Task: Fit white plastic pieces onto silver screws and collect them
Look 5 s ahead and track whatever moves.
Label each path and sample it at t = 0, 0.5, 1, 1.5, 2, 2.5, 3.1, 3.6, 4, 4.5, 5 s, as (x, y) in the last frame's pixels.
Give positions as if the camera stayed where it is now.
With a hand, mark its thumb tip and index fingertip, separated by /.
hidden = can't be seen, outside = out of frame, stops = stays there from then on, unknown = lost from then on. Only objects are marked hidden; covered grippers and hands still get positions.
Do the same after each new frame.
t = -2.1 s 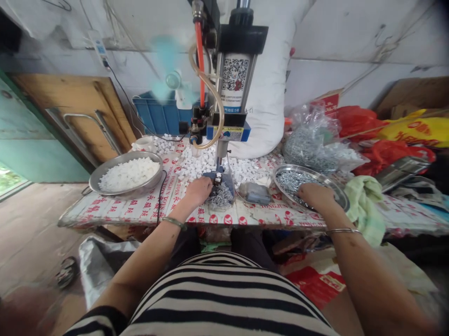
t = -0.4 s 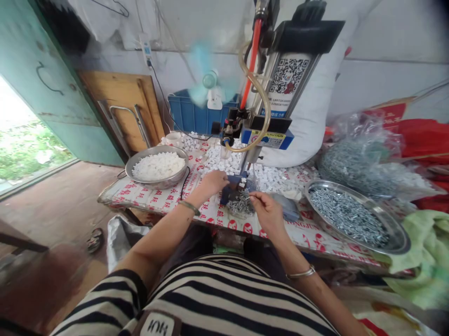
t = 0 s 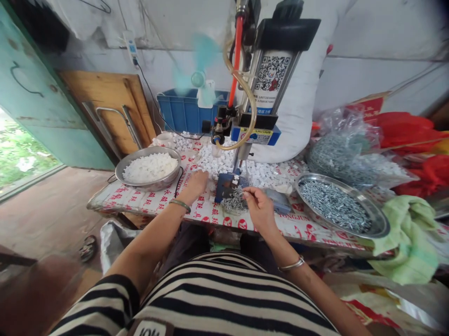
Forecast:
small white plastic piece: hidden (235, 188) (236, 193) (240, 173) (237, 173) (239, 174) (239, 174) (235, 179) hidden hidden hidden
left hand: (205, 180)/(208, 178) (236, 192)/(236, 191) (240, 196)/(238, 197) (236, 179)/(237, 168) (237, 178)/(239, 170) (239, 177)/(238, 173) (241, 179)/(239, 175) (233, 184)/(232, 178) (225, 189)/(222, 194) (226, 190)/(226, 194) (222, 189)/(223, 193)
right hand: (248, 194)/(244, 193) (241, 190)/(236, 188) (244, 199)/(236, 189) (246, 175)/(241, 171) (241, 175)/(237, 172) (262, 196)/(262, 185) (268, 210)/(271, 199) (241, 185)/(239, 171) (302, 189)/(305, 189) (317, 202)/(319, 206) unknown

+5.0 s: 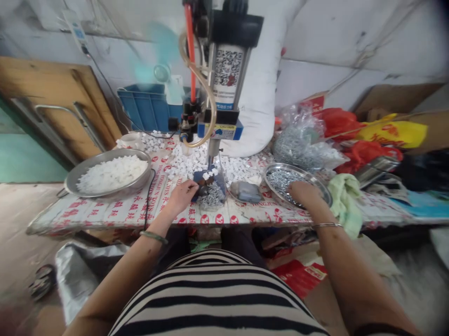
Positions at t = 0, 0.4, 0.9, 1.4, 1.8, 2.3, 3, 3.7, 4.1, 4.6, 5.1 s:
silver screw: hidden hidden hidden (215, 187) (216, 187) (214, 191) (206, 180) hidden hidden hidden hidden
small white plastic piece: hidden hidden hidden hidden hidden hidden (202, 183) (220, 178) (210, 169) (212, 170) (213, 171)
left hand: (196, 187)/(198, 190) (201, 187)/(201, 189) (210, 191)/(210, 193) (214, 192)/(213, 195) (213, 192)/(214, 196) (204, 184)/(204, 190) (203, 183)/(201, 182) (208, 179)/(207, 175) (210, 175)/(208, 168) stops

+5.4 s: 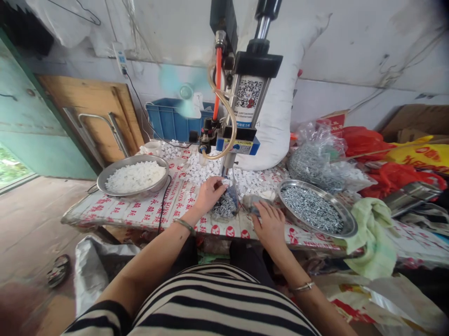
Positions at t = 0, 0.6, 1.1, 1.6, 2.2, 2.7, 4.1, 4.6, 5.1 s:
silver screw: hidden hidden hidden hidden (232, 204) (221, 209) (252, 221) (249, 216) (246, 216)
left hand: (226, 186)/(226, 183) (218, 186)/(218, 187) (215, 195)/(213, 199) (213, 194)/(214, 199) (225, 217)/(221, 214) (221, 219)/(218, 216) unknown
right hand: (253, 213)/(253, 204) (226, 190)/(225, 178) (253, 189)/(253, 180) (301, 203)/(300, 203) (237, 205)/(232, 200) (230, 211)/(224, 206) (257, 219)/(251, 221) (252, 216)/(249, 218) (249, 215)/(246, 216)

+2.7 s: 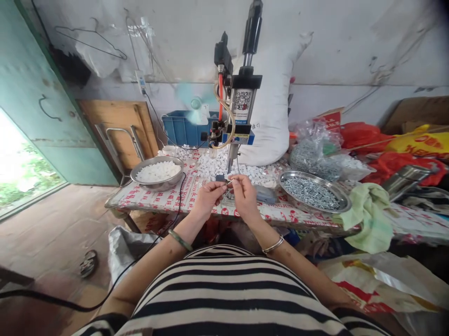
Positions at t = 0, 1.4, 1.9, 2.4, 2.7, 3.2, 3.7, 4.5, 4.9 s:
silver screw: (229, 182) (256, 202) (254, 200) (251, 199) (250, 199) (251, 196) (233, 182) hidden hidden
small white plastic piece: hidden hidden hidden hidden hidden (222, 181) (231, 183) (236, 181) (230, 170)
right hand: (235, 182)/(231, 181) (260, 199)/(255, 202) (256, 198)/(254, 202) (253, 197)/(251, 199) (253, 197)/(251, 200) (253, 194)/(252, 197) (237, 183)/(233, 184) (239, 183)/(234, 180) (233, 171)/(230, 170)

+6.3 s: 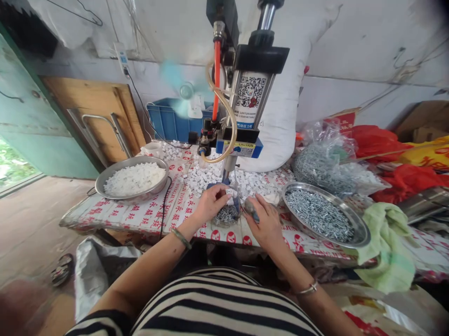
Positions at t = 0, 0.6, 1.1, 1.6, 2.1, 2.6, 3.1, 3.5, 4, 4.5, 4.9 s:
small white plastic piece: hidden hidden hidden hidden hidden hidden hidden hidden (204, 186) (218, 192) (221, 200)
left hand: (229, 194)/(229, 190) (217, 190)/(215, 197) (218, 203)/(215, 204) (213, 201)/(214, 204) (214, 200)/(213, 203) (221, 201)/(223, 200) (221, 195)/(220, 201) (229, 199)/(226, 203) (208, 189)/(207, 190) (219, 194)/(219, 188) (225, 202)/(225, 200)
right hand: (248, 214)/(248, 198) (264, 195)/(267, 183) (307, 202)/(308, 206) (307, 201)/(300, 197) (228, 199)/(224, 195) (226, 200)/(224, 200) (229, 200)/(225, 198) (231, 194)/(229, 194) (231, 205)/(228, 202) (231, 195)/(228, 194) (228, 202)/(221, 194)

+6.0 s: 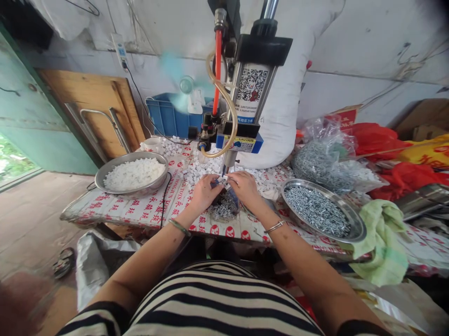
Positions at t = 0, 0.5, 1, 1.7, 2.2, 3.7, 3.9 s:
small white plastic piece: (224, 179) (225, 178) (227, 181) (229, 200) (225, 184) hidden hidden
left hand: (222, 185)/(219, 178) (225, 182)/(226, 180) (224, 183)/(225, 183) (229, 194)/(230, 197) (221, 182)/(220, 186) (219, 193)/(216, 197) (222, 191)/(215, 197)
right hand: (230, 179)/(225, 176) (228, 183)/(223, 177) (256, 209)/(256, 201) (236, 205)/(233, 196) (229, 181)/(228, 180) (313, 198)/(313, 201) (301, 194)/(300, 194)

